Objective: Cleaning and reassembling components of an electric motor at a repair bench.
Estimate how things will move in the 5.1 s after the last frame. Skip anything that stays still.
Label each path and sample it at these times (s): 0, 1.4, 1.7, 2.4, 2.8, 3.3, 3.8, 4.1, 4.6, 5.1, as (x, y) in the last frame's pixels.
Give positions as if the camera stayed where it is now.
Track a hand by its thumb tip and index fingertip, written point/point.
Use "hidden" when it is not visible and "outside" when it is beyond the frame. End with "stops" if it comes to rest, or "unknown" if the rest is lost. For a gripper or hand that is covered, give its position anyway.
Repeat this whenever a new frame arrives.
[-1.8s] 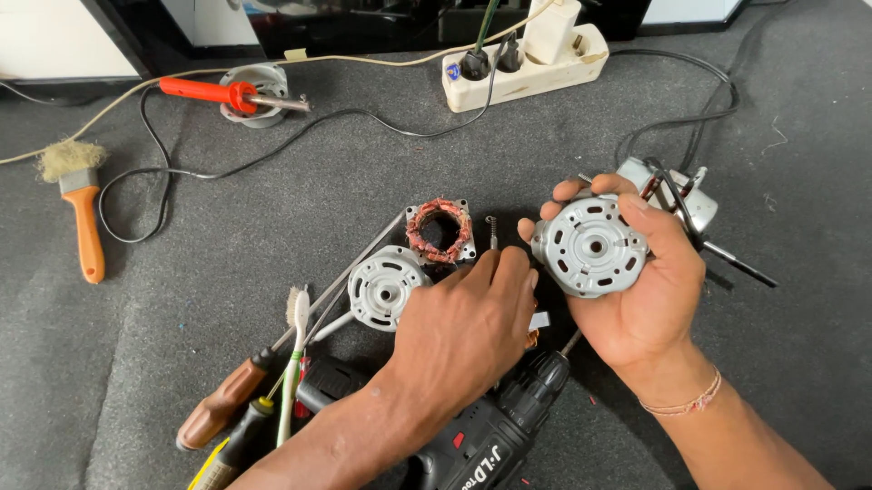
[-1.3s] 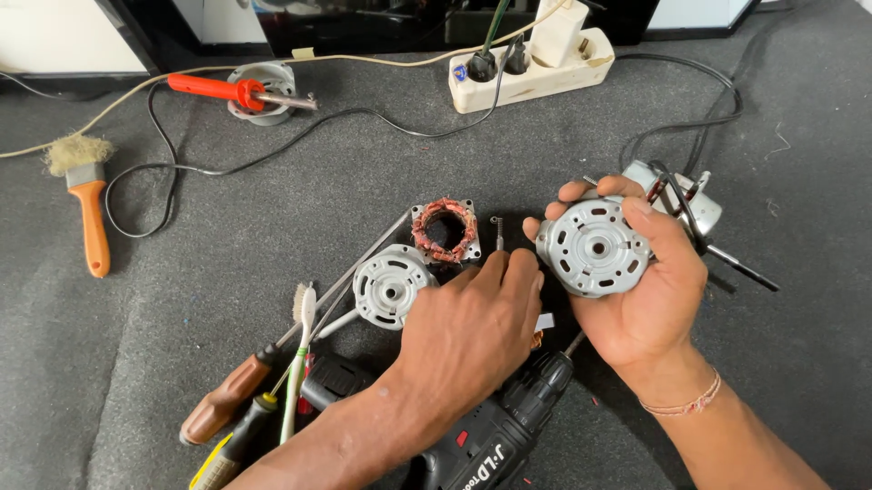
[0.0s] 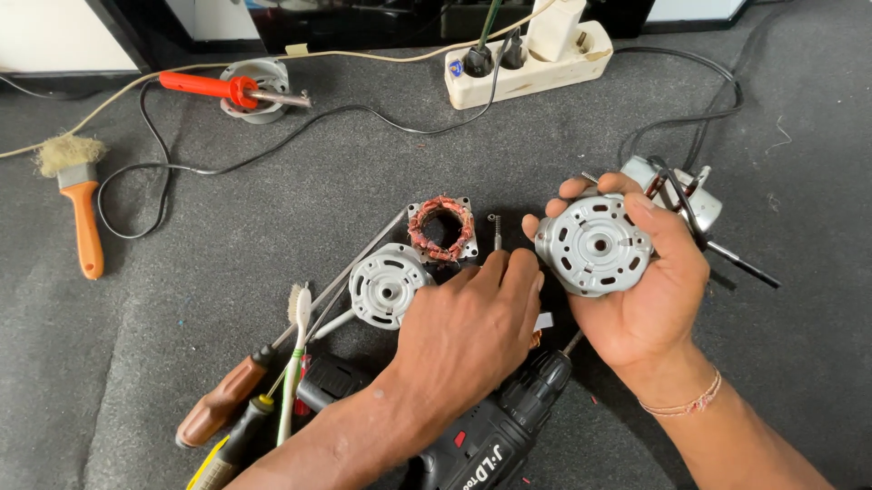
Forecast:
silver motor end housing: (597, 245) (598, 243) (600, 243) (610, 243) (614, 242) (604, 245) (605, 242) (615, 244) (602, 247) (603, 246)
right hand: (634, 205)/(606, 184) (640, 202)/(612, 183) (643, 201)/(614, 182) (660, 203)/(629, 178) (664, 198)/(632, 177) (650, 204)/(616, 181) (651, 202)/(618, 180) (665, 199)/(631, 179) (646, 204)/(614, 183) (647, 205)/(612, 184)

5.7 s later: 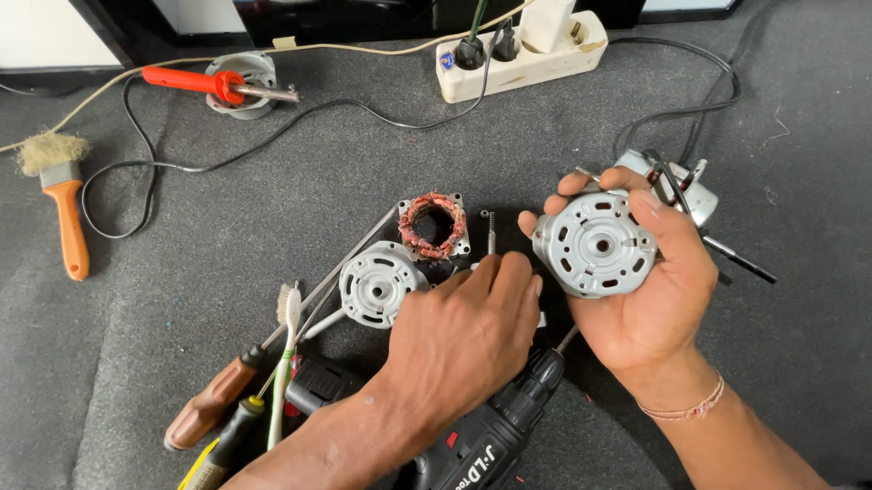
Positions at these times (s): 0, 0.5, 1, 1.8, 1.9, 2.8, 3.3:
small dark sandpaper piece: hidden (534, 263) (534, 260) hidden hidden (499, 244) (501, 255)
left hand: (530, 277)/(510, 283) (523, 268)/(509, 274) (525, 268)/(508, 273) (523, 268)/(502, 275) (524, 271)/(502, 276) (522, 261)/(503, 258) (523, 287)/(517, 265)
right hand: (643, 203)/(607, 179) (655, 201)/(616, 180) (647, 202)/(612, 181) (643, 204)/(611, 183) (642, 204)/(610, 185) (639, 214)/(611, 183) (653, 217)/(626, 187)

